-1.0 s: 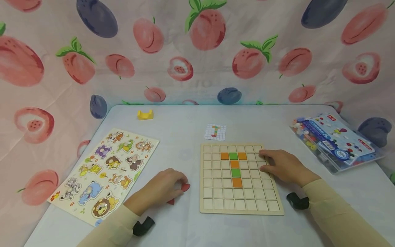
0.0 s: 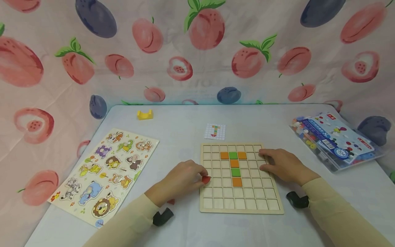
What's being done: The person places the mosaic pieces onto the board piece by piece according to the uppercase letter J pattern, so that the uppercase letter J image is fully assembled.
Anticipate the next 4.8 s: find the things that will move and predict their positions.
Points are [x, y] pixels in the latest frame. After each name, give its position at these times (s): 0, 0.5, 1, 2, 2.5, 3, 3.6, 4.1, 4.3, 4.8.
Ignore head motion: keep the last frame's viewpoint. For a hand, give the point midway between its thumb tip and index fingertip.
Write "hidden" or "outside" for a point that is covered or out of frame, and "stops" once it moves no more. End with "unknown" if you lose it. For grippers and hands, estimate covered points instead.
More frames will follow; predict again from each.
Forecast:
red quarter-circle mosaic tile: [206, 180] [218, 178] [229, 181] [237, 188] [238, 190] stops
left hand: [207, 181] [219, 179] [229, 182] [237, 188] [238, 191] stops

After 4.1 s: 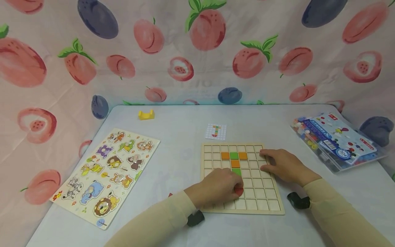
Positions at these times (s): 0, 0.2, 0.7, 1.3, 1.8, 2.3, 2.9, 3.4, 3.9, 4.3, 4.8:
left hand: [239, 193] [239, 193] [238, 192] [236, 192] [223, 188] [204, 186] [190, 187] [185, 189] [180, 188] stops

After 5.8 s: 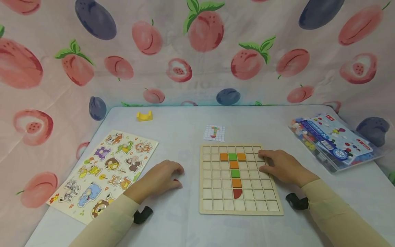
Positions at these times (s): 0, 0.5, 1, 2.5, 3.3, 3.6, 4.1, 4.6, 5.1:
red quarter-circle mosaic tile: [176, 182] [176, 180] [176, 183] [176, 183] [183, 184] [186, 184] [194, 183] [208, 185] [217, 189]
left hand: [184, 179] [184, 178] [183, 176] [177, 181] [187, 183] [190, 184] [198, 184] [211, 186] [221, 189]

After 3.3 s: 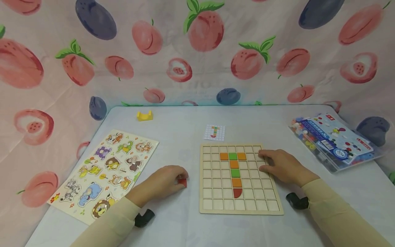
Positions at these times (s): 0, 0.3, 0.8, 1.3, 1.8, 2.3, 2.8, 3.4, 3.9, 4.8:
red quarter-circle mosaic tile: [183, 183] [186, 183] [194, 183] [209, 185] [218, 189] [224, 191] [227, 193] stops
left hand: [187, 183] [190, 183] [198, 183] [211, 185] [221, 189] [227, 192] [230, 192] stops

